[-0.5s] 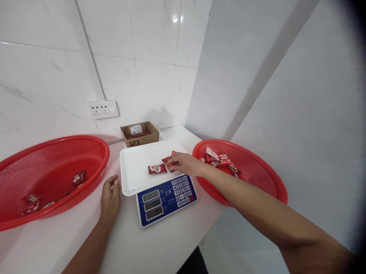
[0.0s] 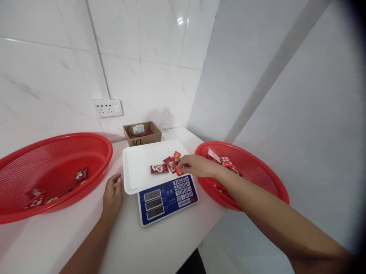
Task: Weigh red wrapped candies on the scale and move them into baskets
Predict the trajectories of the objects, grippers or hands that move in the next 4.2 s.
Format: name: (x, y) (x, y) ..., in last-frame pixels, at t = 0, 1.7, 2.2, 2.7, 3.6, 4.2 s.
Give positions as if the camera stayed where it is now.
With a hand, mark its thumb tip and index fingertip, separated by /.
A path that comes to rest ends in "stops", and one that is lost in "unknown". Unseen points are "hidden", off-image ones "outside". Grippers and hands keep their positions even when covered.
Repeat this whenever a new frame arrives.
right hand: (185, 169)/(176, 170) (195, 161)/(183, 152) unknown

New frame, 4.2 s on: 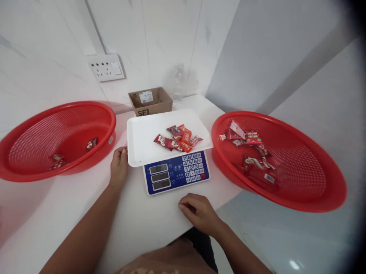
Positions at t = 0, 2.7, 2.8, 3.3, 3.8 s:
left hand: (125, 150)/(127, 149) (88, 175)/(89, 170) (90, 181)/(95, 173) (73, 189)/(79, 186) unknown

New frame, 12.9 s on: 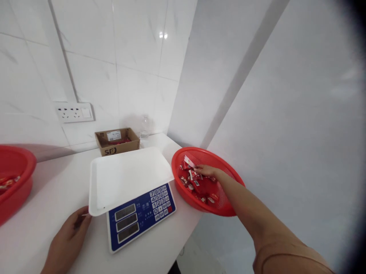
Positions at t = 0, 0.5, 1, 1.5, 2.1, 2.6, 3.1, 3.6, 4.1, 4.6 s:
red candy packet with white print: hidden (194, 178) (200, 164) (122, 179) stops
red and white patterned candy packet: hidden hidden hidden (157, 169) (146, 176) stops
red packet with yellow lettering: hidden hidden hidden hidden hidden hidden (201, 169) (169, 163) (140, 163) (142, 163)
crimson foil candy packet: hidden hidden hidden hidden hidden hidden (203, 162) (172, 150) (145, 153) (138, 185)
right hand: (193, 170)/(194, 168) (202, 188)/(198, 176) (203, 168)/(198, 164) (153, 165)/(145, 156) (184, 166)/(180, 164) (196, 187)/(188, 177) (203, 168)/(198, 160) (170, 155)/(168, 148) (144, 158)/(142, 150) (139, 192)/(132, 178)

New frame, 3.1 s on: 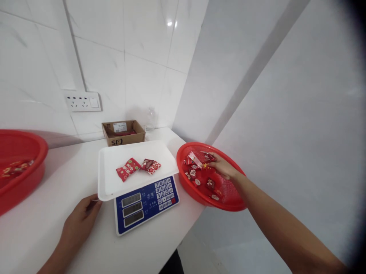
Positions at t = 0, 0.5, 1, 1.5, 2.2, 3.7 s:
red packet with yellow lettering: (205, 164) (174, 156) (145, 155) stops
crimson foil candy packet: (208, 157) (178, 144) (151, 145) (143, 175) stops
right hand: (208, 163)/(203, 155) (175, 148)/(173, 141) (150, 150)/(147, 142) (144, 182)/(138, 169) (156, 166)/(149, 165) (211, 187)/(210, 186)

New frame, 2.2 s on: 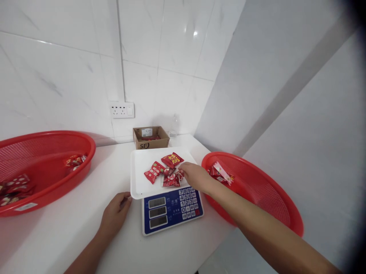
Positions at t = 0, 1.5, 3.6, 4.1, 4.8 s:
small red wrapped candy: hidden hidden (213, 170) (221, 164) (182, 166)
right hand: (182, 172)/(175, 170) (242, 205)/(240, 203) (215, 172)/(214, 169) (218, 163)/(218, 163) (194, 165)/(188, 159)

